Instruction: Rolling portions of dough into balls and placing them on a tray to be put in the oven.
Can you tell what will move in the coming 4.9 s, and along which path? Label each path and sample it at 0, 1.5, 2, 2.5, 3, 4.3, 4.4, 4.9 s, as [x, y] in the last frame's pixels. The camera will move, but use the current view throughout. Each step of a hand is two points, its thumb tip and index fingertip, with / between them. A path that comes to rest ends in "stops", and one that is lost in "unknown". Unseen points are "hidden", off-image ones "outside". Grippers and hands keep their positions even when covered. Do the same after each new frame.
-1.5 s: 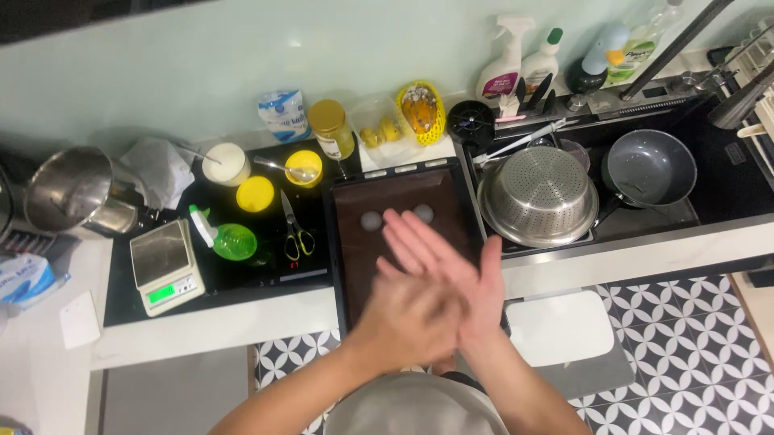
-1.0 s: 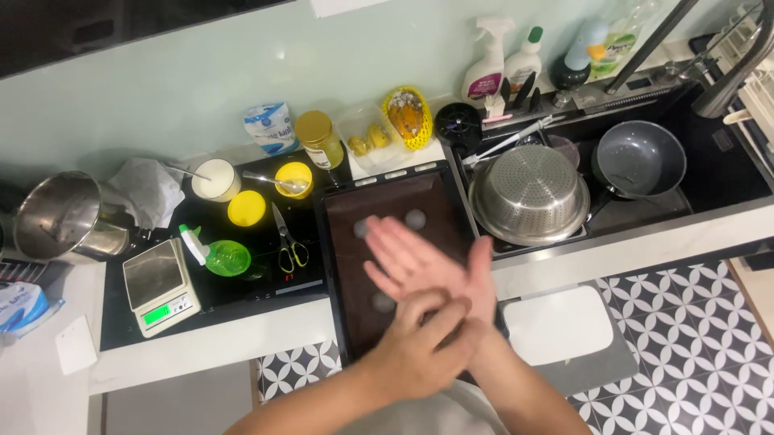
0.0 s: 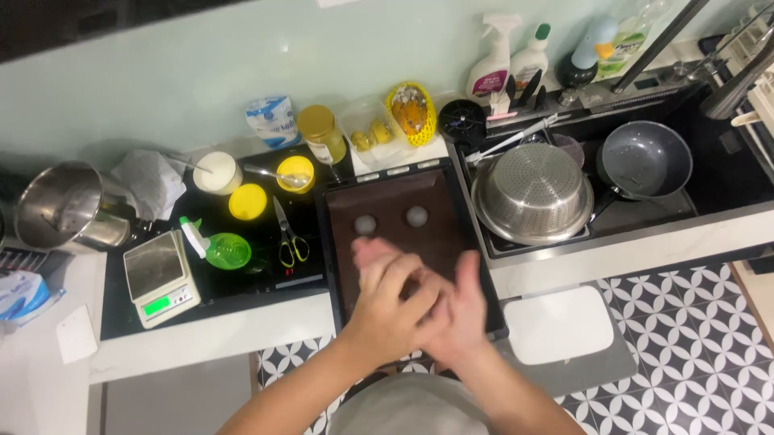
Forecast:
left hand: [455, 337]/[453, 320] [477, 349]/[480, 336] [473, 345]/[476, 330] [481, 347]/[481, 329] [484, 349]/[485, 333] [481, 333]/[474, 310] [482, 340]/[474, 319] [485, 354]/[483, 333]
right hand: [485, 244]/[376, 242] [502, 251]/[387, 245] [508, 248]/[396, 242] [507, 246]/[397, 238] [508, 245]/[396, 239] [496, 250]/[389, 247] [501, 250]/[390, 245] [498, 252]/[382, 251]

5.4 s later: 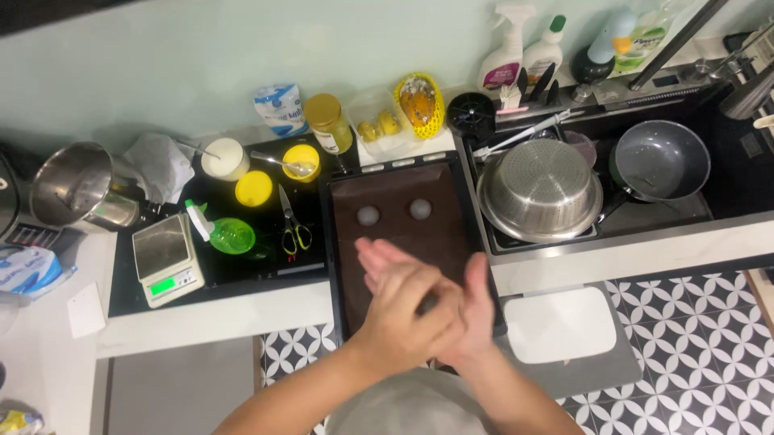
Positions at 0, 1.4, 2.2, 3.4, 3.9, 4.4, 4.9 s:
gray dough ball: [427, 303] hidden [432, 309] hidden [434, 302] [437, 298] [441, 293]
left hand: [472, 347]/[467, 327] [461, 337]/[456, 324] [471, 336]/[467, 322] [483, 335]/[479, 310] [462, 314]/[461, 297] [451, 328]/[430, 267] [452, 306]/[453, 284]
right hand: [495, 249]/[381, 241] [486, 250]/[375, 247] [493, 253]/[384, 245] [493, 245]/[392, 237] [490, 237]/[387, 232] [486, 234]/[395, 233] [496, 268]/[450, 275]

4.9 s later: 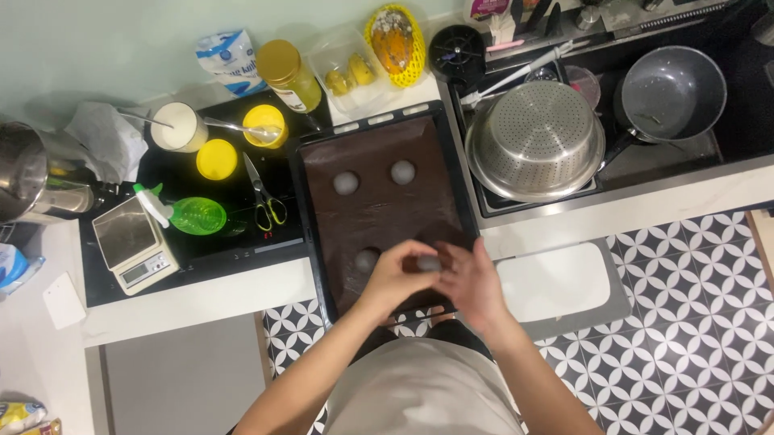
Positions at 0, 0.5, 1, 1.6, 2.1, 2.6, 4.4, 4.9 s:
gray dough ball: [427, 263] [425, 248] [425, 248] [425, 248] [425, 248] [425, 248] hidden hidden
green spray bottle: [191, 214] [191, 214] [191, 214] [292, 269] [314, 332] [207, 234] hidden hidden
left hand: [436, 283]/[437, 258] [408, 268]/[391, 229] [178, 212]/[129, 191] [307, 235]/[307, 231] [345, 301]/[346, 292] [190, 220]/[171, 210] outside outside
right hand: [484, 238]/[435, 246] [498, 239]/[474, 241] [418, 262]/[402, 264] [473, 336]/[451, 333] [500, 337]/[481, 334] [417, 297]/[408, 300] unknown

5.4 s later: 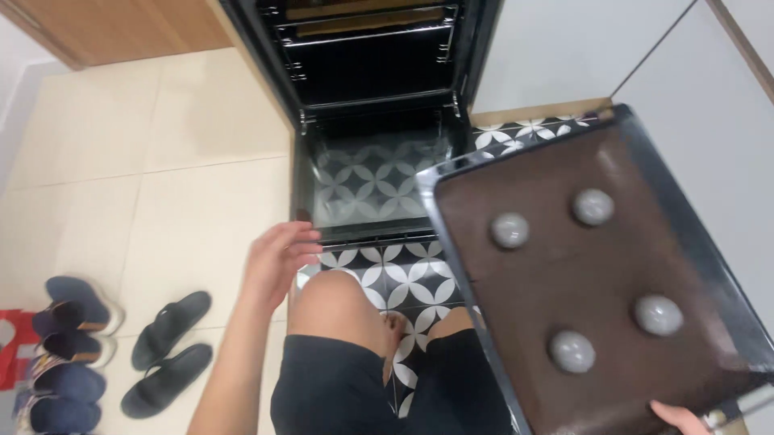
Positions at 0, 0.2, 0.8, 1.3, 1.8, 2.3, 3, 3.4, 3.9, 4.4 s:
gray dough ball: [658, 315] [589, 274] [491, 225] [504, 236] [455, 215] [418, 135] [405, 95] [404, 92] [400, 70] hidden
gray dough ball: [509, 230] [427, 225] [344, 306] [400, 309] [378, 306] [359, 211] [344, 151] [342, 145] [340, 121] hidden
gray dough ball: [593, 207] [503, 181] [359, 217] [403, 236] [369, 236] [353, 160] [350, 105] [350, 101] hidden hidden
gray dough ball: [572, 352] [519, 335] [487, 321] [514, 312] [478, 280] [435, 185] [409, 143] [408, 139] [400, 116] [397, 96]
black baking tray: [593, 278] [519, 262] [425, 281] [463, 279] [429, 271] [399, 188] [391, 152] [387, 141] [393, 130] [391, 132]
brown baking liner sheet: [587, 278] [514, 260] [424, 278] [458, 278] [424, 265] [395, 170] [383, 124] [380, 118] [384, 105] [390, 93]
left hand: [294, 228]/[307, 225] [329, 330]/[357, 309] [370, 394]/[382, 378] [310, 371]/[326, 347] [394, 203]/[380, 164] [370, 119]/[359, 118] [370, 73]/[368, 79] [365, 70]/[367, 70] [366, 65]/[368, 60] [372, 55]/[374, 55]
right hand: [672, 395]/[664, 394] [617, 367]/[617, 338] outside/[555, 382] [517, 376]/[518, 361] [490, 333]/[487, 320] [444, 225]/[443, 220] [418, 181]/[419, 178] [416, 165]/[416, 164] [413, 152]/[415, 154] [410, 158]/[408, 162]

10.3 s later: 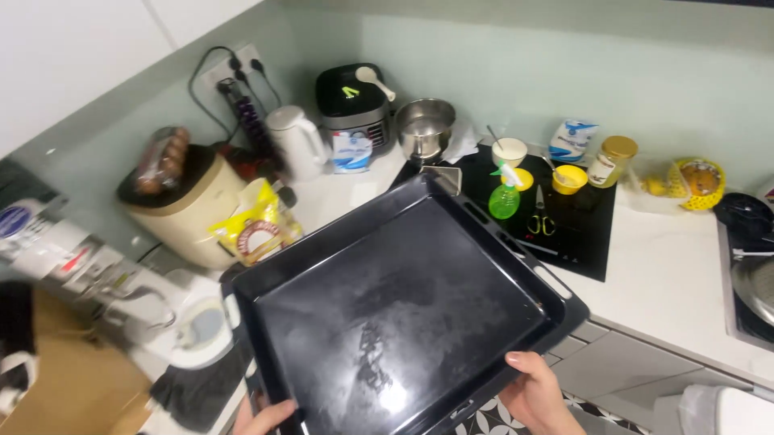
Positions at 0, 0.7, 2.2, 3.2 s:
black baking tray: [399, 317] [350, 101] [324, 79] [327, 79]
left hand: [295, 396]/[292, 360] [271, 138]/[270, 122] [290, 94]/[279, 109] [380, 176]/[375, 183]
right hand: [513, 356]/[493, 338] [426, 94]/[417, 99] [403, 109]/[403, 114] [443, 314]/[444, 305]

